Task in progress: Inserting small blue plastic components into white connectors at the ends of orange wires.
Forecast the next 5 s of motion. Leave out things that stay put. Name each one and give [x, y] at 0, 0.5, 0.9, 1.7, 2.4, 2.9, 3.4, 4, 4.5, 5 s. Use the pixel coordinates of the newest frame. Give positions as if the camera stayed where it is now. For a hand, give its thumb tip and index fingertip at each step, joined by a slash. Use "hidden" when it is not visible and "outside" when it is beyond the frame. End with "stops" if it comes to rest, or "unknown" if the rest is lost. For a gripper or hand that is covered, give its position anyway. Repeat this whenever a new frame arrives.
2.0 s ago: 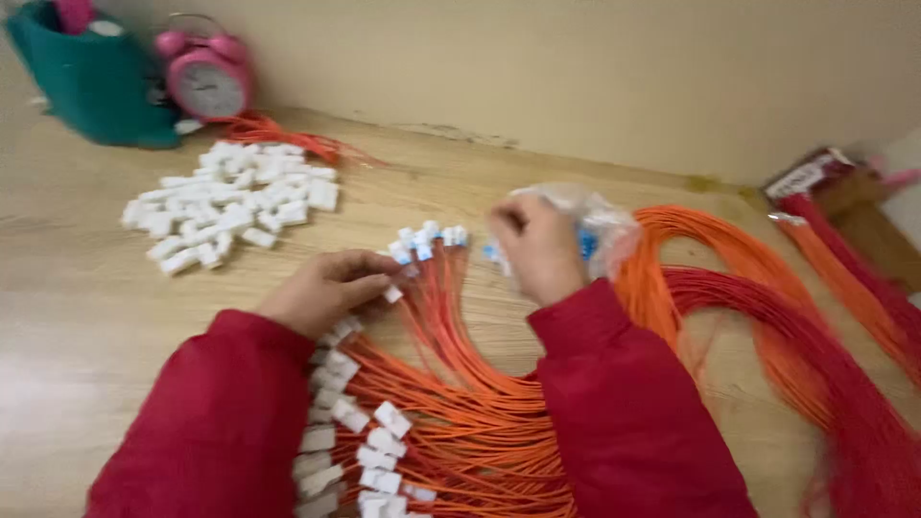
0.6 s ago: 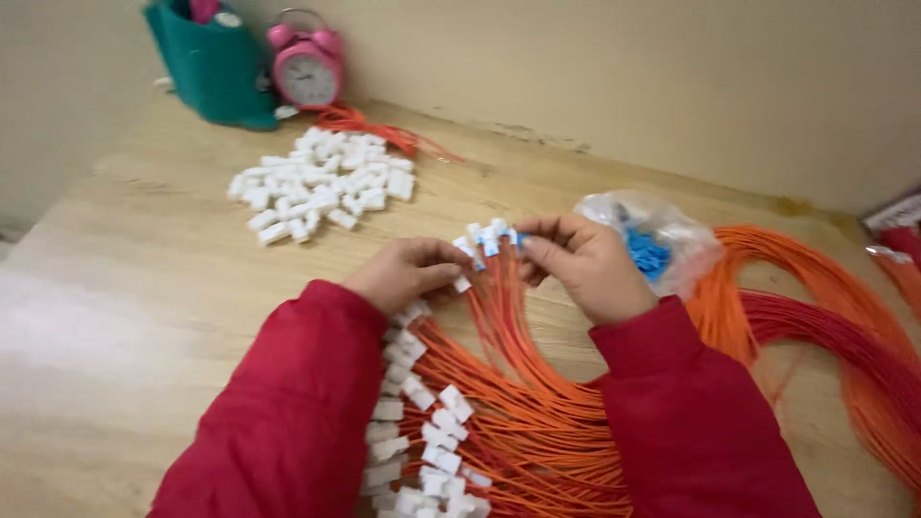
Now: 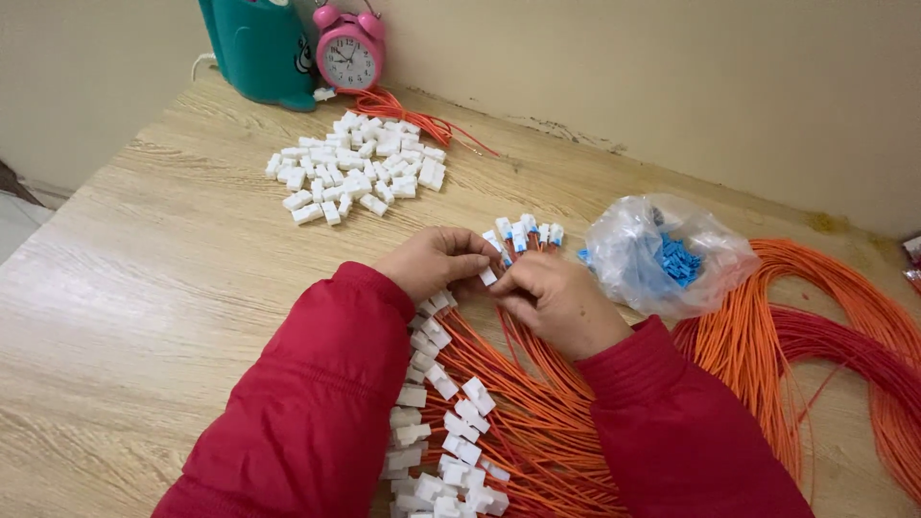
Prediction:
white connector on orange wires: [488, 276] [487, 276] [487, 274] [487, 270] [504, 255] [504, 255] [504, 255] [504, 255] hidden hidden
small blue plastic clip: [506, 273] [491, 290] [492, 283] [491, 278] [509, 264] [509, 264] [509, 264] [509, 264] hidden hidden
small blue plastic clip: hidden hidden hidden hidden hidden hidden hidden [604, 233] [485, 283] hidden
right hand: [499, 297]/[495, 292] [497, 293]/[493, 291] [499, 285]/[495, 270] [459, 328]/[470, 309] [504, 306]/[503, 320] [583, 245]/[577, 240] [662, 269]/[656, 263] [615, 226]/[605, 226] [490, 285]/[485, 283] [492, 291]/[489, 288]

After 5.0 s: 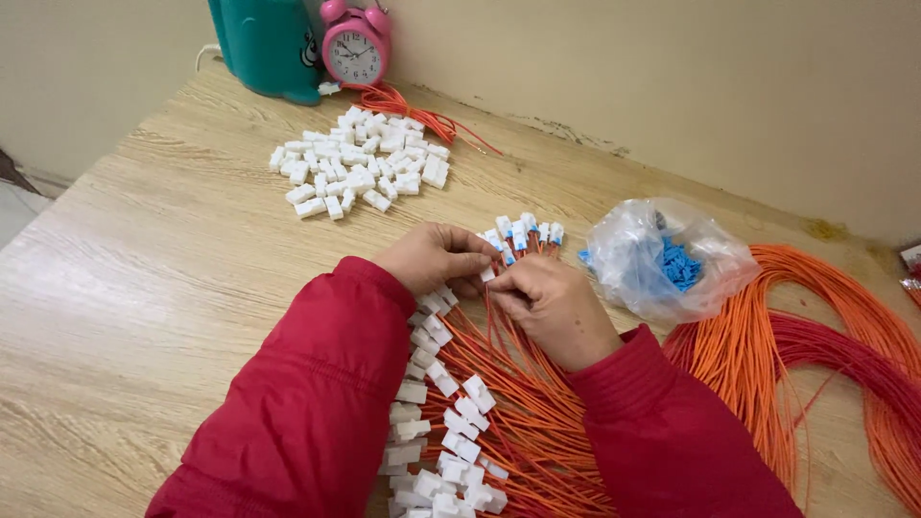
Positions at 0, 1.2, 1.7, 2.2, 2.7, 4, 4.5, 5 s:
white connector on orange wires: [486, 273] [489, 274] [489, 275] [488, 275] [487, 273] hidden [505, 266] [505, 266]
right hand: [495, 293]/[492, 290] [487, 295]/[496, 267] [489, 296]/[495, 265] [493, 295]/[496, 260] [487, 289]/[494, 260] [481, 280]/[477, 258] [487, 311]/[494, 313] [608, 235]/[608, 228]

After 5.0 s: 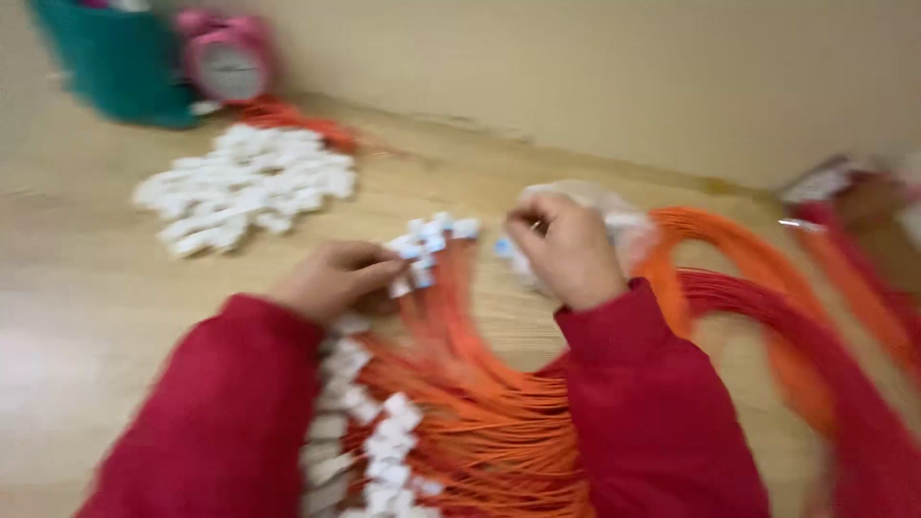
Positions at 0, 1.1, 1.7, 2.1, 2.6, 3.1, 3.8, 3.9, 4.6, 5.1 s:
small blue plastic clip: hidden [484, 229] [417, 278] [411, 288] [403, 299] [409, 294] [408, 294] [407, 290] [409, 287] [411, 284]
left hand: [400, 270]/[403, 269] [401, 269]/[406, 265] [406, 267]/[410, 265] [406, 268]/[408, 269] [403, 266]/[404, 270] [403, 268]/[403, 269] [403, 267]/[402, 266] [402, 267]/[403, 267] [401, 263]/[403, 259] [402, 261]/[404, 250]
right hand: [510, 225]/[510, 218] [488, 222]/[485, 223] [413, 285]/[414, 278] [398, 301]/[400, 301] [408, 306]/[404, 297] [407, 304]/[412, 282] [404, 305]/[408, 272] [403, 301]/[409, 270] [381, 315]/[375, 302] [395, 340]/[415, 332]

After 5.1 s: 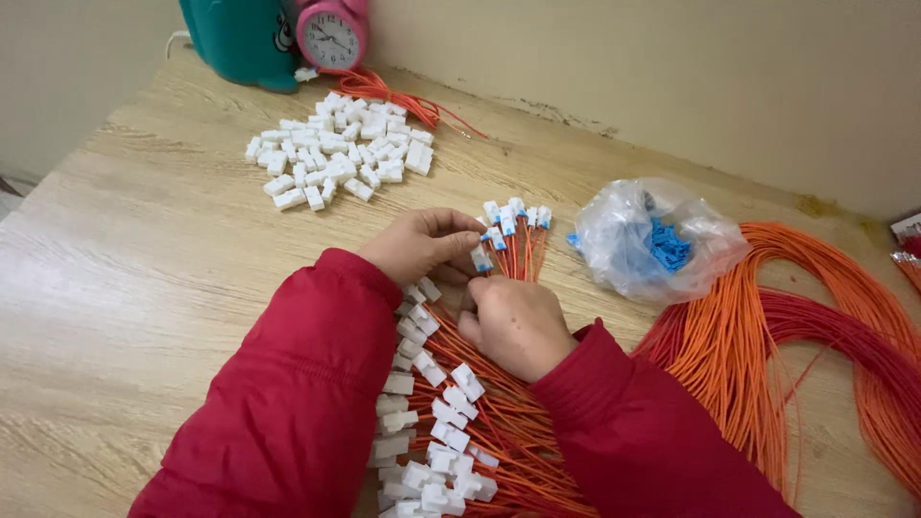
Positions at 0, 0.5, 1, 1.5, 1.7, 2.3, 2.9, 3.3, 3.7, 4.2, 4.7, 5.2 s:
right hand: [462, 318]/[481, 313] [489, 291]/[497, 295] [574, 230]/[575, 227] [657, 255]/[647, 245] [656, 249]/[650, 249] [607, 208]/[599, 194] [488, 280]/[479, 272] [485, 279]/[475, 277] [483, 285]/[478, 280] [486, 292]/[483, 277] [482, 292]/[484, 277] [481, 289]/[489, 259]

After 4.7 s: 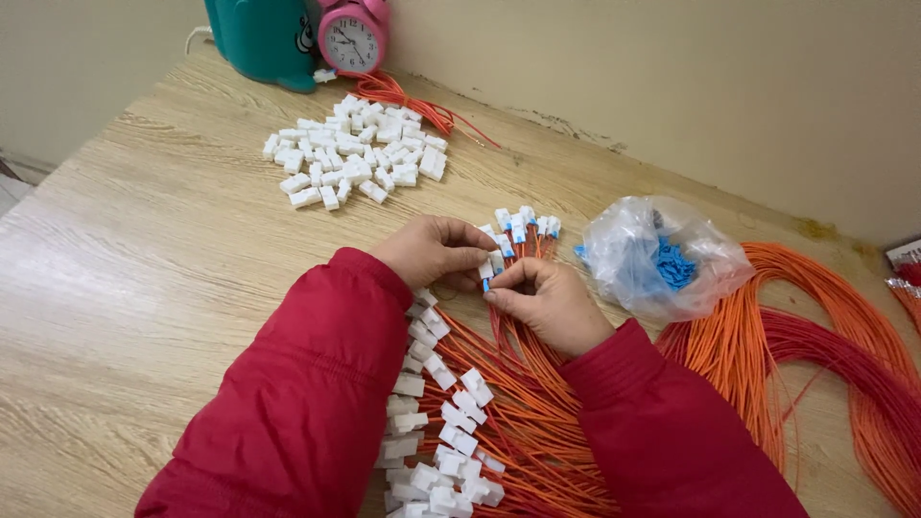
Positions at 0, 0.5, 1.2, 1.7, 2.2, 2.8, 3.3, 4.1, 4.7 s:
right hand: [490, 298]/[492, 284] [488, 295]/[497, 266] [489, 303]/[501, 268] [486, 302]/[498, 269] [489, 297]/[500, 269] [488, 278]/[494, 254] [466, 291]/[471, 280] [485, 302]/[487, 306] [584, 256]/[568, 241]

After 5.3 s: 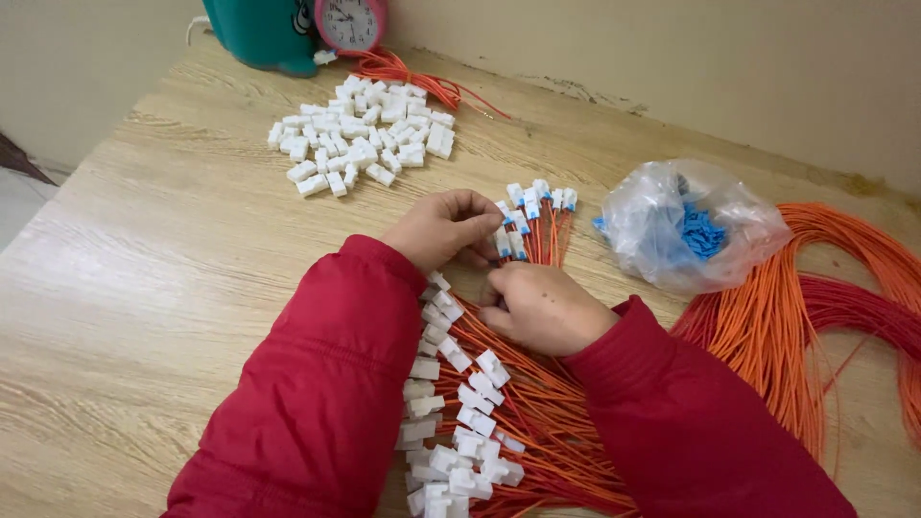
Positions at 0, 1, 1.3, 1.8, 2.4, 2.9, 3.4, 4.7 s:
small blue plastic clip: hidden hidden hidden hidden [702, 203] [566, 219] [501, 247] [494, 239]
left hand: [499, 223]/[500, 219] [490, 226]/[496, 216] [498, 223]/[505, 214] [490, 205]/[500, 207] [493, 203]/[498, 216] [494, 202]/[497, 209] stops
right hand: [476, 315]/[500, 308] [586, 219]/[578, 218] [728, 251]/[721, 247] [709, 233]/[708, 233] [708, 200]/[722, 201] [574, 207]/[563, 206] [502, 247]/[495, 238] [495, 244]/[499, 224]

